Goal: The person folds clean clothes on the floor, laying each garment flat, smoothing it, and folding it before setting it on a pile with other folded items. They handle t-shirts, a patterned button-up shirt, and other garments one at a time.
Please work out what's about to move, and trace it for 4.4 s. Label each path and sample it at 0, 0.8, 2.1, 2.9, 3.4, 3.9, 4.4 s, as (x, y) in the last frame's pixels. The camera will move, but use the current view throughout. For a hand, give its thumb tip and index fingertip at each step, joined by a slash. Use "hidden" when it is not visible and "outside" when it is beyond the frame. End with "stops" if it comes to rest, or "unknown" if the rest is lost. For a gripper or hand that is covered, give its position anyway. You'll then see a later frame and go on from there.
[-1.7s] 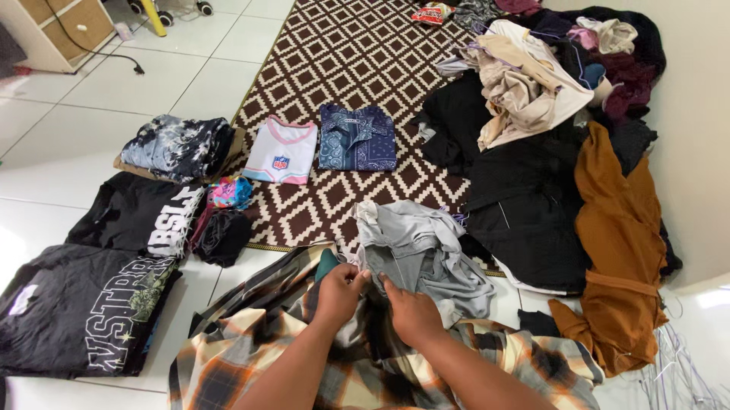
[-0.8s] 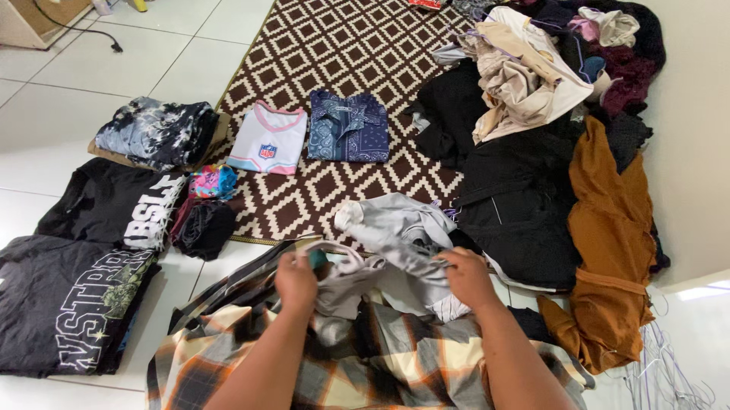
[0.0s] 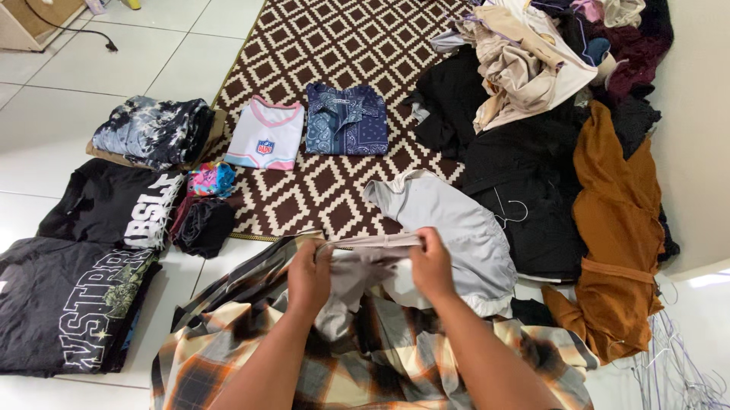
taupe underwear: (356, 269) (386, 270) (354, 311) (369, 310) (367, 308) (367, 293) (370, 251)
left hand: (333, 249)/(332, 251) (374, 275)/(373, 242) (352, 304)/(356, 269) (346, 281)/(333, 274) (327, 295)/(317, 295) (306, 276)/(300, 277) (281, 208)/(278, 204)
right hand: (412, 249)/(408, 245) (398, 248)/(391, 236) (377, 297)/(372, 290) (416, 306)/(415, 286) (452, 316)/(451, 296) (441, 305)/(443, 294) (446, 272)/(451, 266)

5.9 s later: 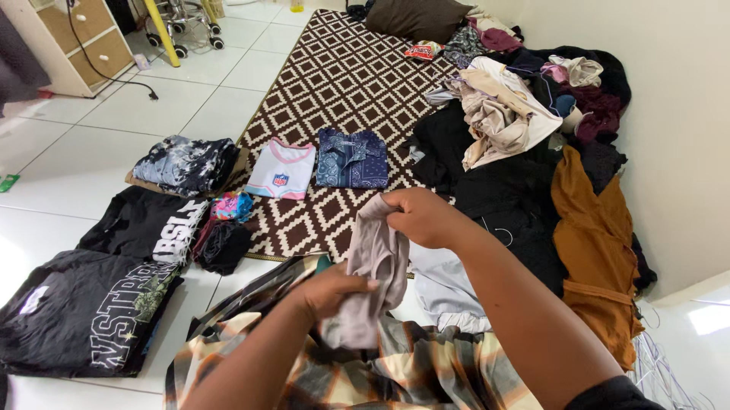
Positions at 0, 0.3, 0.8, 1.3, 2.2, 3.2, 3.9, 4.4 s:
taupe underwear: (371, 268) (364, 277) (337, 254) (293, 243) (228, 186) (234, 198) stops
light gray garment: (443, 273) (443, 273) (443, 273) (443, 273) (443, 273) (443, 273) (405, 261) (394, 286)
white wire hanger: (500, 238) (500, 238) (500, 238) (500, 238) (500, 238) (500, 238) (381, 295) (373, 328)
left hand: (375, 280)/(387, 267) (357, 261)/(380, 263) (345, 253)/(351, 245) (290, 249)/(289, 245) (244, 210)/(238, 187) (385, 335)/(383, 302) (354, 293)/(340, 269) (344, 305)/(339, 298)
right hand: (392, 223)/(372, 218) (376, 266)/(363, 254) (351, 284)/(366, 265) (319, 250)/(318, 245) (249, 210)/(249, 186) (467, 279)/(484, 269) (394, 327)/(393, 310) (373, 363)/(390, 346)

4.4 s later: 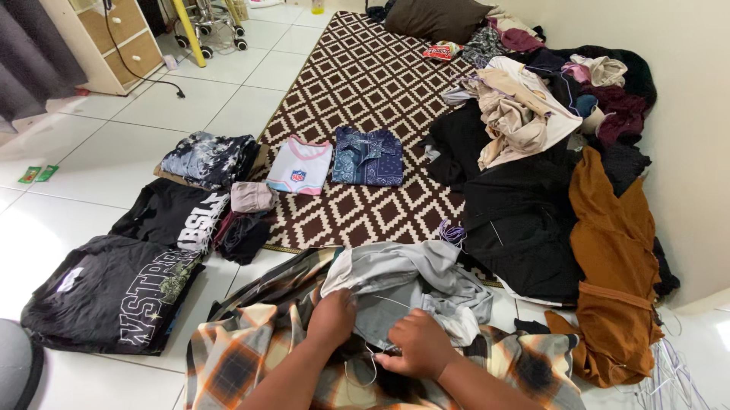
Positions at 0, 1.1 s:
white wire hanger: (382, 325) (387, 279)
left hand: (355, 304)/(351, 297) (356, 286)/(353, 258)
right hand: (382, 360)/(399, 345) (422, 289)/(416, 288)

